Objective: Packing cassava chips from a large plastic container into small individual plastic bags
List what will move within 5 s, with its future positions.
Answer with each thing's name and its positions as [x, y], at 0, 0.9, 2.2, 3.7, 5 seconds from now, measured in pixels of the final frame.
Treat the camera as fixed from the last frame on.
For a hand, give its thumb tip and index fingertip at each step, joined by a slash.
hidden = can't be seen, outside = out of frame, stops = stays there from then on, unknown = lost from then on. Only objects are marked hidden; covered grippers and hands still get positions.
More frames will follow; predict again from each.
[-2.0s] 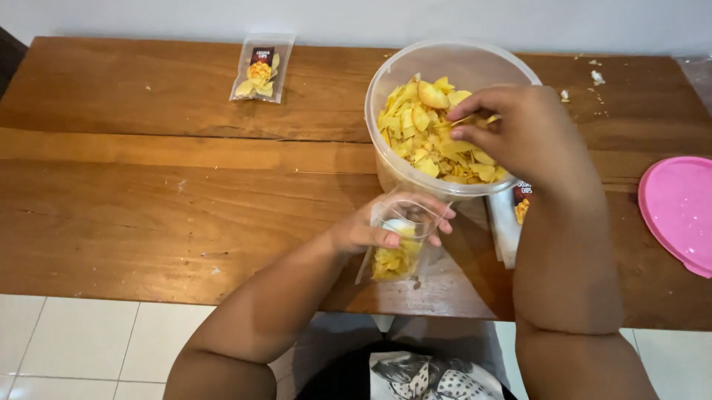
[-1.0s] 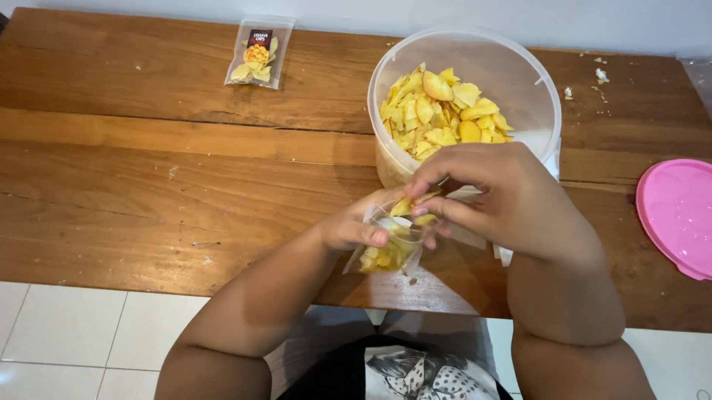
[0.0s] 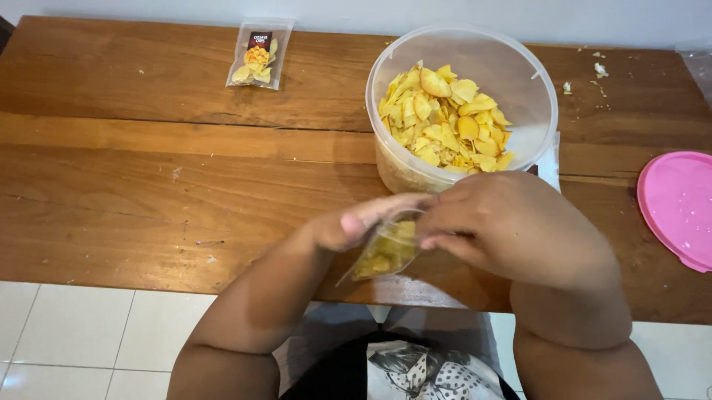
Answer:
clear cassava chips pouch: [386, 249] [421, 238] [413, 244] [405, 243] [417, 185]
left hand: [349, 221]/[431, 202] [404, 212]/[400, 201] [396, 202]/[382, 211] [386, 198]/[365, 211] [378, 183]/[381, 188]
right hand: [426, 240]/[421, 243] [428, 214]/[435, 205] [419, 205]/[432, 211] [447, 200]/[451, 204] [452, 134]/[465, 147]

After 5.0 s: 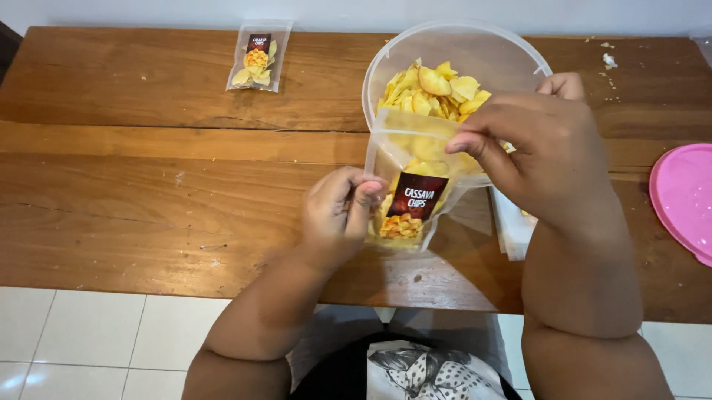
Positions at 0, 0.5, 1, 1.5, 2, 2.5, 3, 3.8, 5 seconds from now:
clear cassava chips pouch: [414, 187] [413, 192] [409, 205] [425, 238] [428, 245] [357, 242] [296, 74] [298, 49] [290, 55]
clear cassava chips pouch: [515, 228] [515, 228] [515, 228] [515, 228] [515, 228] [515, 228] hidden hidden [559, 186]
left hand: [375, 185]/[379, 189] [416, 248]/[401, 180] [415, 234]/[418, 199] [426, 271]/[422, 226] [437, 269]/[428, 233] [337, 246]/[327, 245] [267, 64]/[266, 77] [269, 87]/[267, 71] [524, 232]/[516, 230]
right hand: [448, 134]/[462, 147] [443, 138]/[448, 153] [424, 158]/[447, 156] [430, 259]/[446, 228] [453, 235]/[454, 253] [383, 233]/[384, 245] [304, 90]/[303, 105] [314, 63]/[326, 65] [561, 223]/[576, 217]

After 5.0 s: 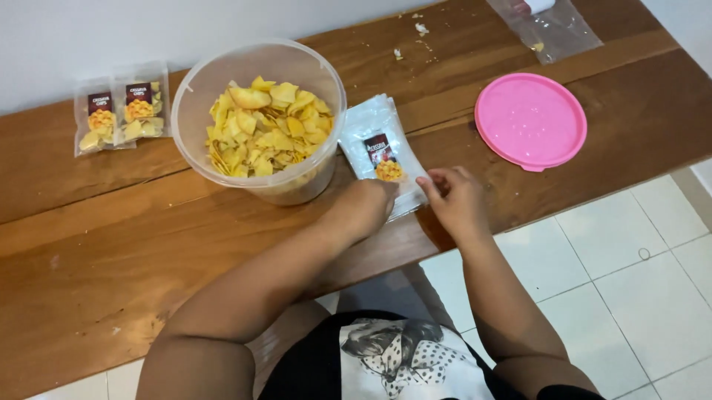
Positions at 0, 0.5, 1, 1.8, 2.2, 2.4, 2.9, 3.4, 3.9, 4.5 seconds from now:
clear cassava chips pouch: [385, 158] [399, 194] [207, 272] [209, 236] [206, 223] [194, 204] [199, 209] [191, 225] [197, 260] [192, 258]
left hand: [394, 200]/[391, 200] [405, 273]/[387, 222] [262, 310]/[168, 219] [257, 259]/[223, 217] [269, 268]/[239, 215] [258, 245]/[235, 218] [258, 238]/[243, 228] [254, 234]/[247, 239] [243, 253]/[233, 257] [247, 254]/[190, 211]
right hand: [420, 182]/[431, 172] [424, 173]/[423, 166] [300, 293]/[277, 260] [281, 249]/[273, 225] [265, 239]/[260, 202] [250, 242]/[246, 209] [256, 253]/[252, 212] [265, 245]/[252, 212] [254, 249]/[264, 248] [247, 235]/[248, 225]

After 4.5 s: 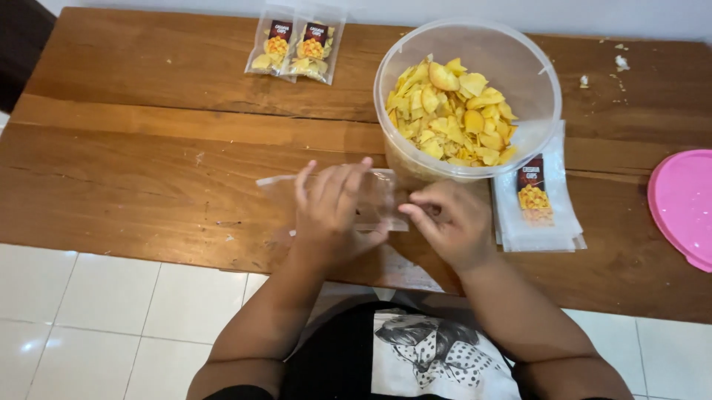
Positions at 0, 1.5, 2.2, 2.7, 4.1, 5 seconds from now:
clear cassava chips pouch: [339, 202] [421, 215] [406, 204] [405, 206] [399, 208] [397, 217]
pinch of yellow cassava chips: hidden hidden hidden hidden [439, 126] [415, 197]
left hand: [381, 219]/[368, 160] [426, 250]/[469, 204] [405, 238]/[442, 197] [403, 240]/[445, 200] [391, 215]/[443, 208] [396, 239]/[447, 214]
right hand: [404, 204]/[410, 195] [471, 148]/[466, 144] [426, 140]/[411, 88] [428, 143]/[414, 121] [445, 134]/[441, 114] [417, 191]/[404, 168]

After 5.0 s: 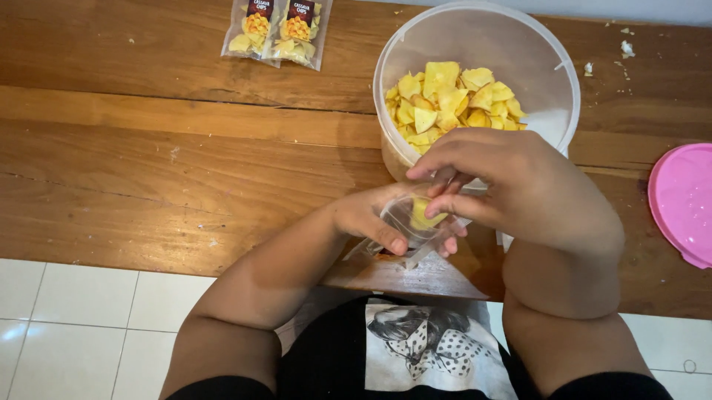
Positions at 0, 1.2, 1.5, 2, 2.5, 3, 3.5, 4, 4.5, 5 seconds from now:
clear cassava chips pouch: [403, 228] [413, 212] [414, 209] [415, 211] [411, 214] [406, 220] [399, 220] [399, 217] [410, 211] [418, 214]
pinch of yellow cassava chips: hidden hidden hidden hidden [466, 116] [461, 113] [417, 191] [413, 189] hidden hidden
left hand: [402, 254]/[457, 224] [406, 254]/[451, 195] [405, 249]/[449, 193] [406, 248]/[450, 196] [404, 238]/[449, 197] [396, 232]/[452, 204] [395, 233]/[448, 207] [394, 233]/[447, 198] [408, 256]/[437, 204] [407, 266]/[458, 197]
right hand: [429, 204]/[414, 179] [459, 160]/[460, 110] [471, 133]/[459, 103] [492, 122]/[476, 86] [473, 121]/[473, 104] [468, 119]/[484, 96] [425, 182]/[417, 173] [420, 189]/[418, 181] [472, 105]/[474, 89] [465, 170]/[442, 135]

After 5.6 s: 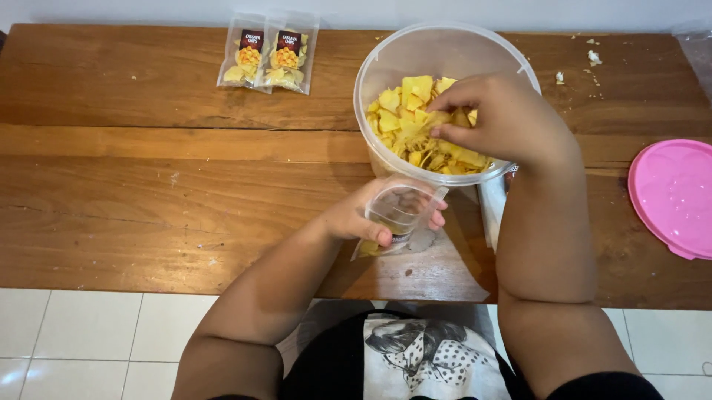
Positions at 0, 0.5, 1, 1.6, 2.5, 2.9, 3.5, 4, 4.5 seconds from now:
pinch of yellow cassava chips: [428, 124] [428, 135] [444, 145] [397, 208] hidden hidden hidden hidden hidden
left hand: [385, 243]/[435, 196] [378, 228]/[431, 200] [386, 226]/[435, 204] [389, 245]/[436, 208] [389, 250]/[428, 200] [386, 248]/[428, 193] [386, 248]/[429, 196] [381, 242]/[436, 206] [379, 236]/[426, 192]
right hand: [432, 134]/[430, 119] [440, 136]/[422, 122] [448, 143]/[452, 138] [410, 206]/[404, 191] [459, 176]/[446, 137] [451, 146]/[441, 122] [447, 139]/[445, 138] [443, 132]/[437, 112] [440, 130]/[440, 91]

